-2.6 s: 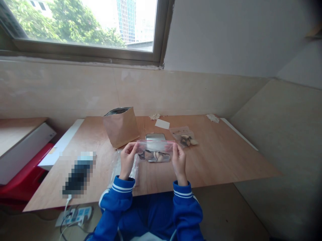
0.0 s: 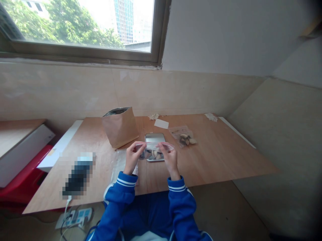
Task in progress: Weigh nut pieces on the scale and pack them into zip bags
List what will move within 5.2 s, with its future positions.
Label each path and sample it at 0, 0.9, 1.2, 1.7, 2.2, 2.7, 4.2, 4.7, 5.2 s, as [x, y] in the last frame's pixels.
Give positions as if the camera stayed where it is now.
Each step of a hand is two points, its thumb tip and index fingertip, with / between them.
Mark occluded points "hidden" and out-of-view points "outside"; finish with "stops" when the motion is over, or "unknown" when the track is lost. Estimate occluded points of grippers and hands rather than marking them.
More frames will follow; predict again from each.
clear zip bag of nut pieces: [152, 152] [147, 152] [144, 152] [149, 151] [147, 150] [179, 147] [191, 149] stops
brown paper pouch with red label: [120, 127] [120, 127] [120, 127] [120, 127] [120, 127] [120, 127] [131, 141] [130, 140] [131, 138]
left hand: [146, 146]/[146, 145] [143, 145]/[143, 147] [141, 144]/[141, 146] [140, 143]/[141, 146] [132, 141]/[136, 143] [127, 134]/[129, 131] [131, 151]/[131, 150] [129, 149]/[129, 150] [125, 143]/[125, 144]
right hand: [160, 143]/[158, 146] [147, 144]/[146, 146] [146, 143]/[145, 146] [152, 144]/[151, 147] [159, 143]/[157, 147] [190, 136]/[187, 141] [122, 139]/[121, 139] [123, 141]/[121, 141] [130, 146]/[124, 147]

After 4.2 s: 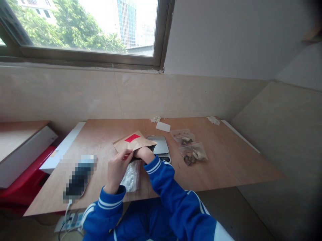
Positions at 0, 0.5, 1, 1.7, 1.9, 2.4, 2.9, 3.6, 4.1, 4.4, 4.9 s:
handful of brown nut pieces: hidden hidden hidden [147, 141] [159, 138] [158, 141] stops
left hand: [133, 154]/[133, 153] [131, 152]/[131, 153] [127, 146]/[127, 147] [129, 142]/[129, 143] [126, 139]/[127, 141] [126, 139]/[126, 140] [126, 140]/[126, 141] [132, 150]/[131, 152] [132, 152]/[132, 153] [129, 150]/[129, 150] [132, 151]/[132, 150]
right hand: [124, 142]/[123, 141] [125, 144]/[123, 144] [132, 149]/[126, 150] [145, 142]/[141, 139] [163, 136]/[162, 133] [160, 137]/[158, 136] [162, 137]/[160, 137] [137, 149]/[131, 147] [129, 147]/[126, 145] [131, 153]/[127, 151] [132, 156]/[132, 157]

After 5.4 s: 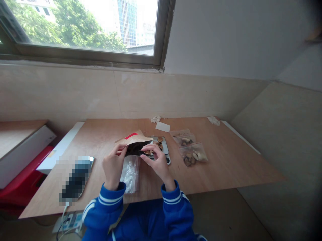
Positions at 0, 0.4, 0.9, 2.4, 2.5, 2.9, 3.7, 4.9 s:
handful of brown nut pieces: [148, 153] [153, 150] [153, 151] [157, 151] stops
left hand: [127, 147]/[127, 147] [122, 145]/[121, 145] [121, 145]/[121, 146] [125, 159]/[125, 158] [124, 158]/[124, 158] [125, 158]/[125, 157] [125, 152]/[124, 152] [126, 158]/[126, 157]
right hand: [142, 156]/[143, 151] [150, 150]/[150, 147] [161, 147]/[158, 141] [116, 149]/[116, 148] unknown

